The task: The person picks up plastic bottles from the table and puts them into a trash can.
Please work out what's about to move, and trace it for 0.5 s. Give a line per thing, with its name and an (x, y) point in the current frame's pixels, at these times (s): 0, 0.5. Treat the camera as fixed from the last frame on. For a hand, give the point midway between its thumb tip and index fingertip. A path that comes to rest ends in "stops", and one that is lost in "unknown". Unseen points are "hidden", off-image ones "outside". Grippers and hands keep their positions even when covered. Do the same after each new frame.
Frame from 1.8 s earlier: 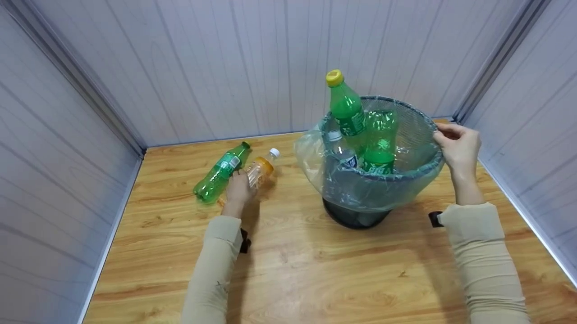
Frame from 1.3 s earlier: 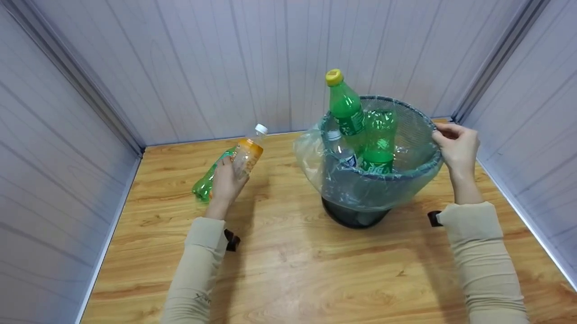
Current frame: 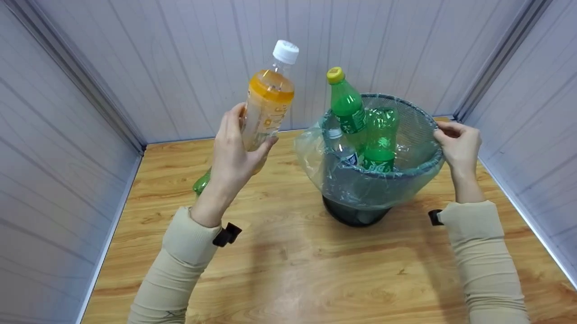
clear bottle with orange label and white cap: (266, 107) (301, 85)
left hand: (259, 120) (294, 98)

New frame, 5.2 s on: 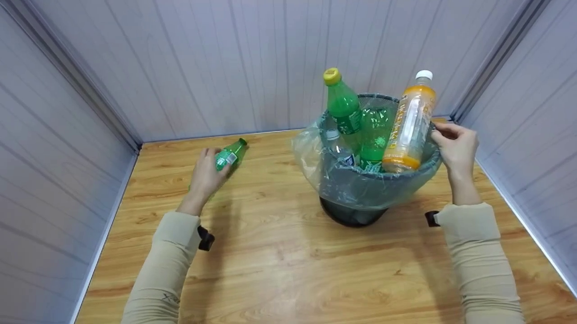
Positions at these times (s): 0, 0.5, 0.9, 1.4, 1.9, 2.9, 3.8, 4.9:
green soda bottle with yellow cap: (223, 163) (220, 167) (220, 167) (221, 167) (221, 167) (225, 188) (233, 190) (229, 186)
left hand: (224, 155) (203, 166) (198, 175) (198, 180) (202, 183) (211, 209) (226, 189) (225, 187)

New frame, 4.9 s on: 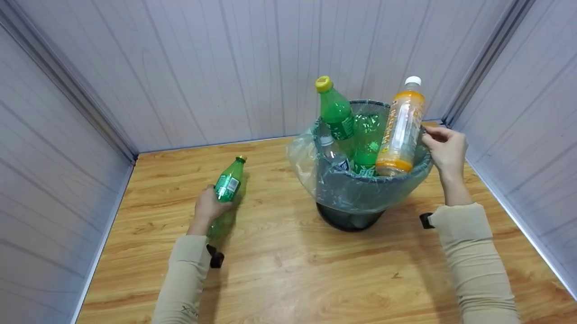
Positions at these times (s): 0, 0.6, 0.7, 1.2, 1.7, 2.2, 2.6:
green soda bottle with yellow cap: (225, 193) (225, 176) (226, 173) (234, 163) (241, 151) (267, 129) (296, 103)
left hand: (222, 195) (220, 177) (221, 175) (229, 165) (239, 159) (265, 141) (292, 122)

